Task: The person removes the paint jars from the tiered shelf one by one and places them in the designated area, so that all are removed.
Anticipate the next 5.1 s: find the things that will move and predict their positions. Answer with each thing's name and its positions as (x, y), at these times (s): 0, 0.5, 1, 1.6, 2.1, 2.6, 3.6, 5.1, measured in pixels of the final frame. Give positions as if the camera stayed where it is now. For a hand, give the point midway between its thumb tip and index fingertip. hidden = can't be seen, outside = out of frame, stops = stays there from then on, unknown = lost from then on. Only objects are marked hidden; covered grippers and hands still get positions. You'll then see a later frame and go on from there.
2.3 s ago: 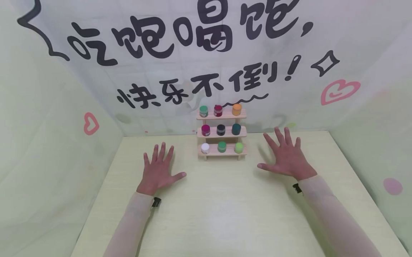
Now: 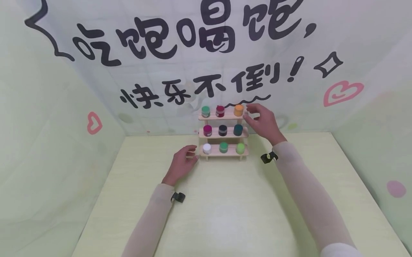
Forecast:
orange paint jar: (239, 110) (239, 110) (238, 110) (243, 110) (252, 113) (261, 119) (277, 131) (282, 138)
right hand: (247, 110) (242, 107) (239, 108) (243, 108) (252, 111) (263, 116) (279, 129) (284, 135)

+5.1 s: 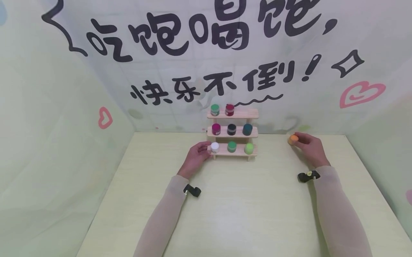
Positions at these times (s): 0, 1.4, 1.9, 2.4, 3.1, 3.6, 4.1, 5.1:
dark red paint jar: (230, 110) (230, 110) (230, 110) (230, 110) (230, 110) (230, 109) (231, 110) (242, 115)
right hand: (296, 137) (290, 122) (270, 116) (251, 110) (234, 106) (229, 108) (230, 108) (242, 113)

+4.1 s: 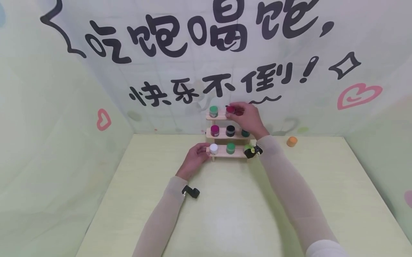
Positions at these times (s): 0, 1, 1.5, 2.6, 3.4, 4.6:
dark red paint jar: (230, 111) (241, 116) (246, 120) (276, 132) (291, 137) (307, 139)
right hand: (229, 110) (241, 114) (247, 118) (277, 130) (294, 136) (311, 136)

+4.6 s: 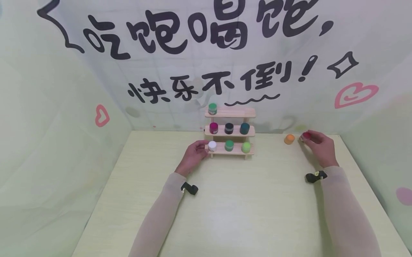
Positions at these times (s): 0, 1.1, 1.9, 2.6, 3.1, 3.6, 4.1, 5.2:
right hand: (308, 134) (307, 136) (312, 128) (293, 120) (277, 114) (259, 112) (239, 110) (213, 106)

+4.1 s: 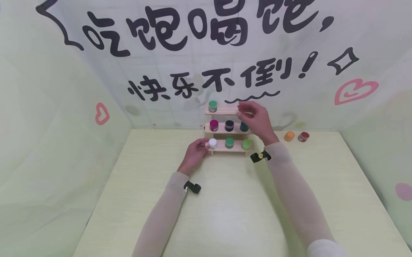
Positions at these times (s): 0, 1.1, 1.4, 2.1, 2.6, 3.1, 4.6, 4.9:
mint green paint jar: (212, 106) (212, 106) (213, 106) (219, 106) (226, 111) (236, 116) (275, 135) (284, 135)
right hand: (240, 108) (213, 103) (213, 104) (219, 104) (225, 109) (236, 114) (276, 134) (285, 133)

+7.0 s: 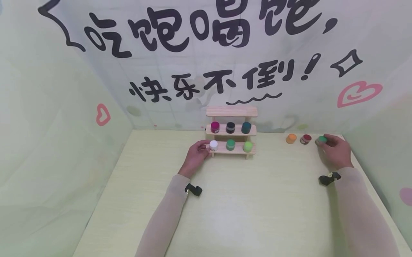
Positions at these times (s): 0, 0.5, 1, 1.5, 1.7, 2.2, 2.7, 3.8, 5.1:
right hand: (324, 138) (325, 138) (327, 132) (319, 128) (313, 126) (295, 123) (276, 120) (247, 125) (251, 126)

